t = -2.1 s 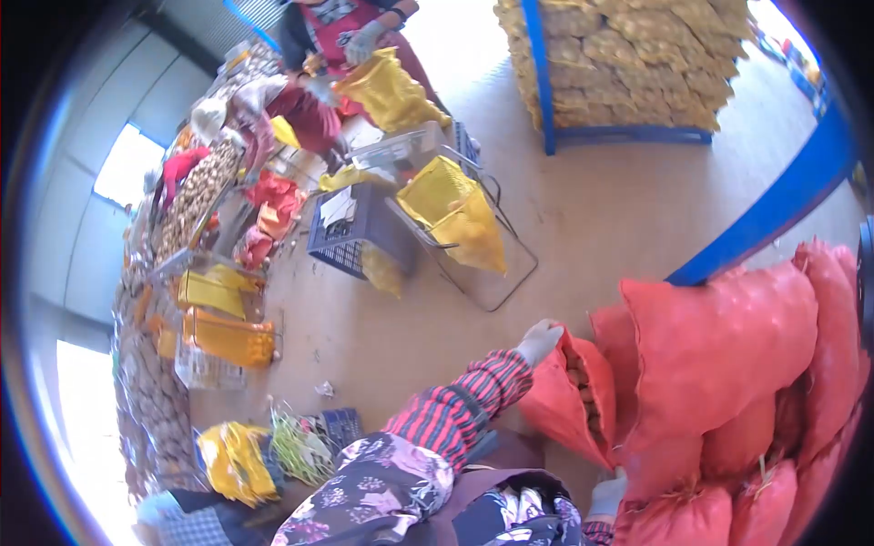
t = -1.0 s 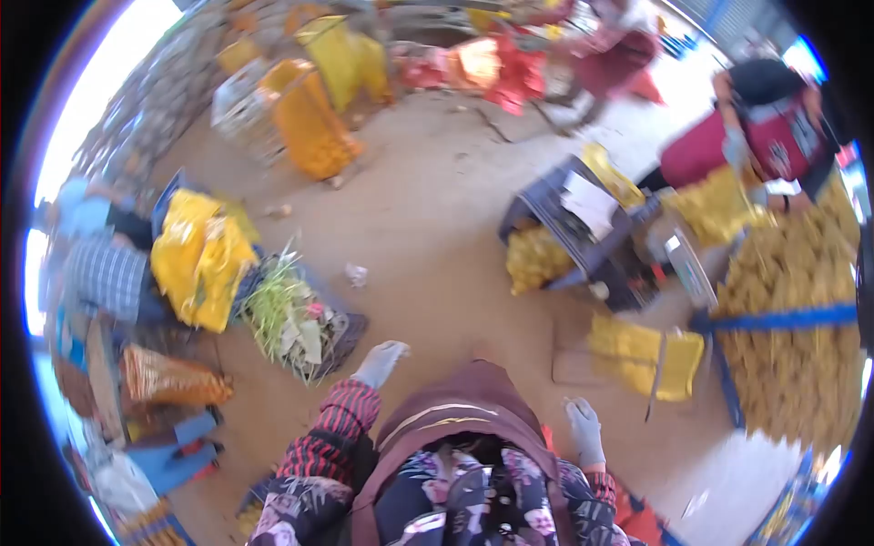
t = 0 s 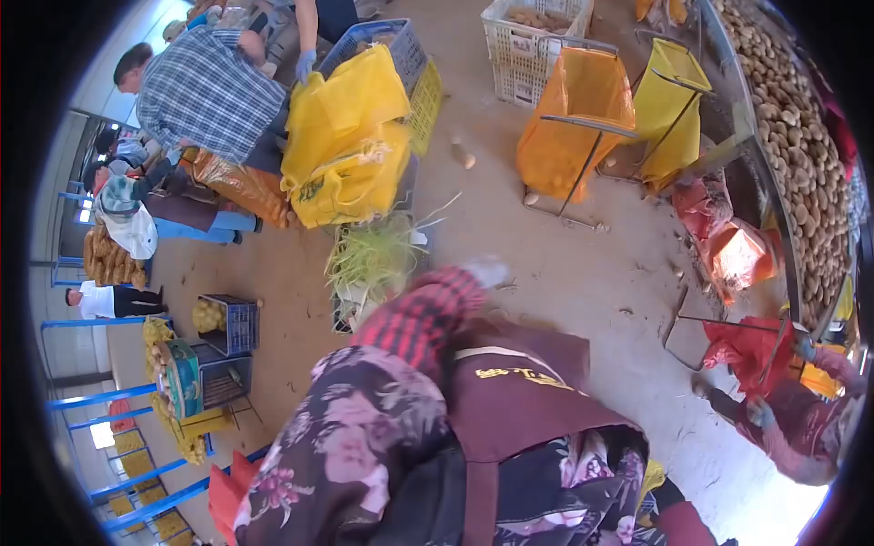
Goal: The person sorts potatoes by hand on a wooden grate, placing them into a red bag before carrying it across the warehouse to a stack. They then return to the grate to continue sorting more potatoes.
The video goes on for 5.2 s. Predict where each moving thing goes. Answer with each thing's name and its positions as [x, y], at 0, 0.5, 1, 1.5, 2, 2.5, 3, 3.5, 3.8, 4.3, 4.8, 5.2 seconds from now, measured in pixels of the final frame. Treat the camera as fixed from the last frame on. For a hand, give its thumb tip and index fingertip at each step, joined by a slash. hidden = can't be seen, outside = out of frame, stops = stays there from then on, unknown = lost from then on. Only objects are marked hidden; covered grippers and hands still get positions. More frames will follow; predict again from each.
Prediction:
oval potato: hidden hidden [819, 206] [831, 231] [825, 190] [806, 157] [774, 119] [721, 65] [608, 63] hidden hidden hidden
pinkish potato: hidden hidden [795, 166] [795, 166] [795, 166] [795, 166] [781, 161] [715, 77] hidden hidden hidden hidden
long oval potato: hidden hidden hidden hidden hidden hidden hidden hidden hidden hidden [798, 98] [802, 127]
left hand: [504, 276]/[497, 278] [700, 219]/[694, 219] [793, 164]/[794, 162] [825, 200]/[823, 210] [821, 183]/[819, 196] [803, 152]/[800, 162] [777, 111]/[780, 123] [715, 52]/[719, 65] [594, 50]/[582, 47] unknown
right hand: [556, 441]/[556, 438] [764, 271]/[770, 268] [804, 207]/[815, 205] [830, 243]/[827, 233] [826, 212]/[820, 211] [811, 171]/[814, 171] [780, 143]/[785, 139] [759, 82]/[755, 76] [769, 100]/[767, 99] [801, 150]/[800, 151] [788, 143]/[790, 134] [816, 154]/[821, 160]

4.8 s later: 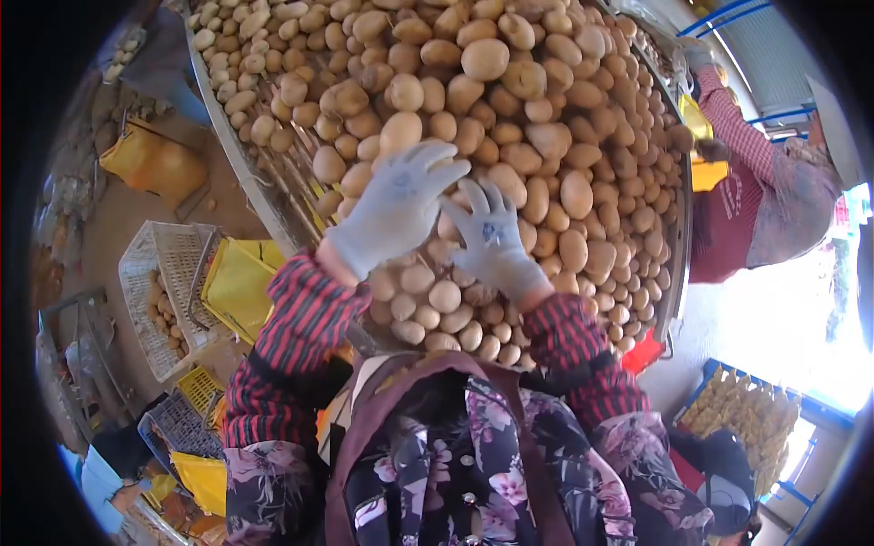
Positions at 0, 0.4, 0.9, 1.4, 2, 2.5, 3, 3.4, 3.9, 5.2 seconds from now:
long oval potato: [400, 136] [461, 170] [473, 214] [402, 239] [261, 283] hidden hidden hidden hidden hidden
oblong brown potato: [549, 141] [549, 141] [552, 183] [529, 244] [439, 261] [308, 284] [342, 269] [385, 319] [362, 380] hidden
potato with a knob: hidden hidden hidden hidden hidden [388, 144] [417, 222] [438, 284] [377, 307] hidden
left hand: [435, 195]/[461, 167] [467, 194]/[471, 159] [446, 187]/[476, 172] [361, 217]/[414, 215] [235, 298]/[251, 271] [278, 257]/[280, 245] [324, 219]/[342, 197] [403, 268]/[419, 250] [336, 345]/[376, 330] [211, 195]/[205, 172]
right hand: [454, 246]/[448, 209] [531, 178]/[551, 150] [575, 188]/[545, 165] [554, 226]/[512, 221] [455, 239]/[417, 249] [386, 168]/[376, 129] [442, 174]/[383, 205] [451, 254]/[422, 257] [384, 315]/[380, 277] [430, 231]/[441, 209]

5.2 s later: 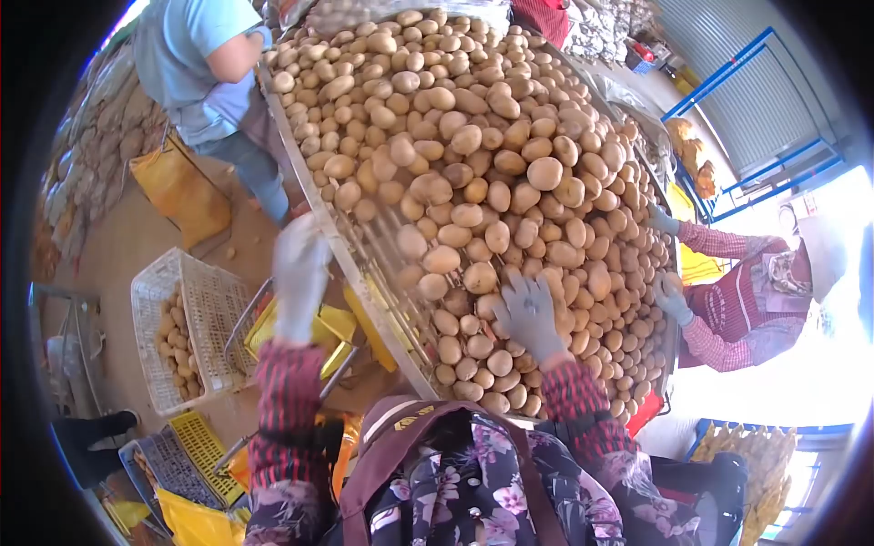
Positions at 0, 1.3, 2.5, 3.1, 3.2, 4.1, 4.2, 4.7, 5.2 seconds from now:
large brown potato: hidden [491, 239] [470, 308] [470, 290] [471, 289] [335, 368] [311, 370] hidden hidden
oval potato: hidden hidden [501, 275] [493, 253] [492, 248] [320, 317] [293, 329] hidden hidden
round pale potato: [545, 173] [545, 173] [613, 153] [609, 158] [619, 176] [360, 323] [327, 326] hidden hidden
oval brown potato: hidden hidden hidden hidden hidden hidden hidden [556, 227] [535, 282]
left hand: [322, 242]/[314, 218] [500, 250]/[499, 215] [470, 264]/[491, 268] [465, 241]/[500, 252] [464, 235]/[498, 243] [297, 334]/[328, 303] [288, 344]/[304, 316] [413, 259]/[431, 254] [520, 261]/[536, 265]
right hand: [497, 306]/[504, 289] [490, 249]/[498, 216] [590, 162]/[603, 152] [605, 159]/[622, 145] [625, 181]/[623, 165] [447, 278]/[418, 292] [465, 294]/[445, 299] [550, 239]/[559, 209] [553, 266]/[560, 254]

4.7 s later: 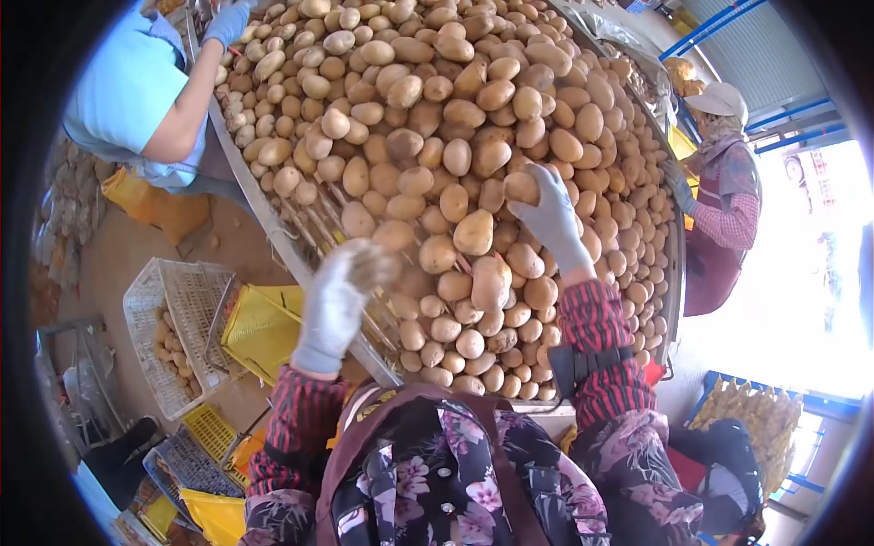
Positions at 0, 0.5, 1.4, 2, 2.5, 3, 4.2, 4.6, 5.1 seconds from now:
oval brown potato: [522, 188] [491, 265] [488, 300] [270, 344] hidden hidden hidden hidden hidden
smooth oval potato: hidden [560, 216] [585, 281] [473, 325] [261, 452] hidden hidden hidden hidden
yellowish tapered potato: [474, 232] [474, 232] [474, 232] [474, 232] [474, 232] [475, 242] [400, 313] [407, 288] [283, 392]
oval potato: hidden hidden hidden hidden hidden [397, 241] [434, 279] [427, 242] [262, 358]
brown potato: hidden hidden hidden hidden hidden hidden [537, 218] [465, 256] [295, 358]
left hand: [340, 255]/[365, 242] [473, 238]/[498, 237] [478, 259]/[505, 264] [254, 348]/[278, 323] [252, 449]/[254, 436] [423, 282]/[423, 247] [400, 266]/[434, 261] [401, 236]/[446, 232] [250, 363]/[268, 345]
right hand: [515, 204]/[525, 166] [509, 246]/[519, 229] [608, 269]/[590, 250] [486, 301]/[454, 301] [404, 328]/[399, 304] [476, 277]/[479, 239] [520, 218]/[538, 196] [466, 265]/[474, 241] [493, 223]/[503, 186]

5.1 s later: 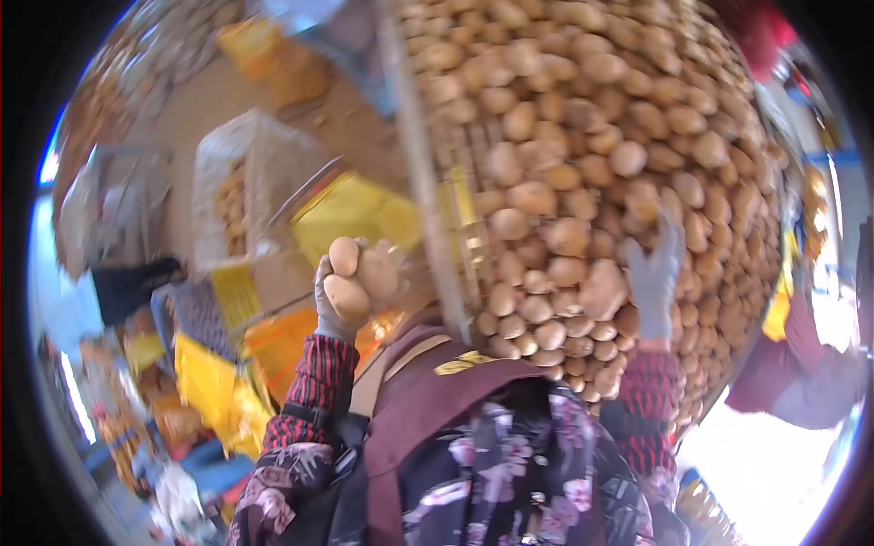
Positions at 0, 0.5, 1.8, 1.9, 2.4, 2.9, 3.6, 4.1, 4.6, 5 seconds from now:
large lumpy potato: [602, 289] hidden [617, 344] [610, 341] [577, 356] [595, 359] [609, 340] [351, 354] hidden hidden
left hand: [327, 254]/[357, 244] [267, 360]/[273, 348] [641, 325]/[646, 337] [644, 330]/[649, 340] [620, 335]/[634, 368] [587, 398]/[582, 384] [585, 331]/[594, 322] [376, 387]/[360, 363] [344, 321]/[345, 299] [601, 305]/[617, 264]
right hand: [635, 239]/[660, 210] [566, 216]/[577, 187] [650, 360]/[658, 337] [653, 355]/[653, 333] [620, 365]/[632, 333] [604, 374]/[616, 346] [591, 356]/[602, 334] [624, 376]/[617, 364] [588, 374]/[597, 361] [665, 337]/[677, 323]

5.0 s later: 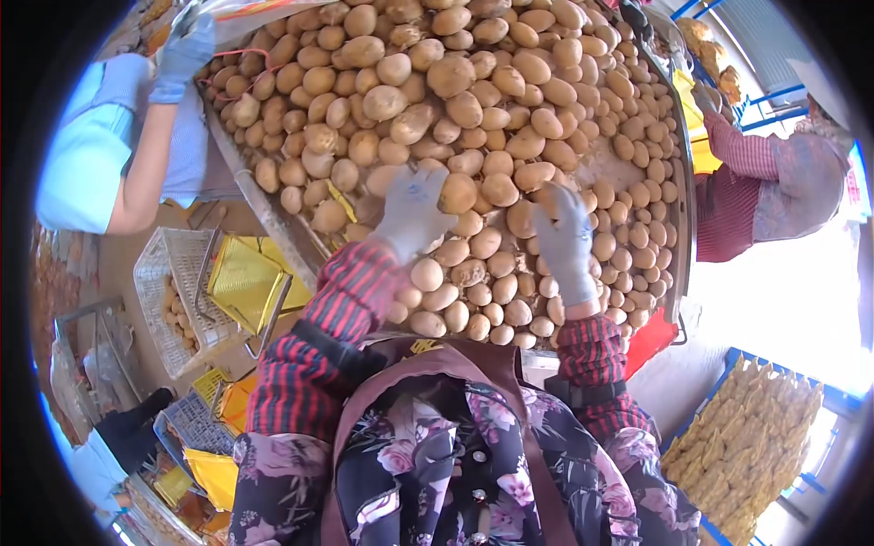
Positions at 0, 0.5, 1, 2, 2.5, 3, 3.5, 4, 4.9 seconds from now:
round brown potato: [456, 194] [341, 315] hidden hidden hidden hidden hidden hidden hidden
potato with dark marks: hidden hidden hidden [533, 240] [261, 376] hidden hidden hidden hidden
smooth oblong potato: hidden hidden hidden hidden [500, 190] [502, 192] [506, 230] [501, 232] [297, 335]
oval potato: hidden hidden hidden [390, 181] [390, 181] [390, 181] [390, 181] [406, 179] [307, 373]
left hand: [454, 220]/[446, 175] [317, 301]/[340, 290] [252, 428]/[254, 423] [485, 220]/[511, 222] [244, 364]/[255, 359] [246, 397]/[238, 403] [437, 217]/[449, 203] [414, 174]/[403, 160] [269, 337]/[301, 310]
right hand: [535, 209]/[542, 188] [353, 293]/[347, 278] [409, 282]/[406, 265] [569, 229]/[523, 218] [510, 206]/[523, 177] [493, 213]/[504, 172] [538, 212]/[499, 190] [533, 211]/[491, 204] [363, 214]/[361, 196]

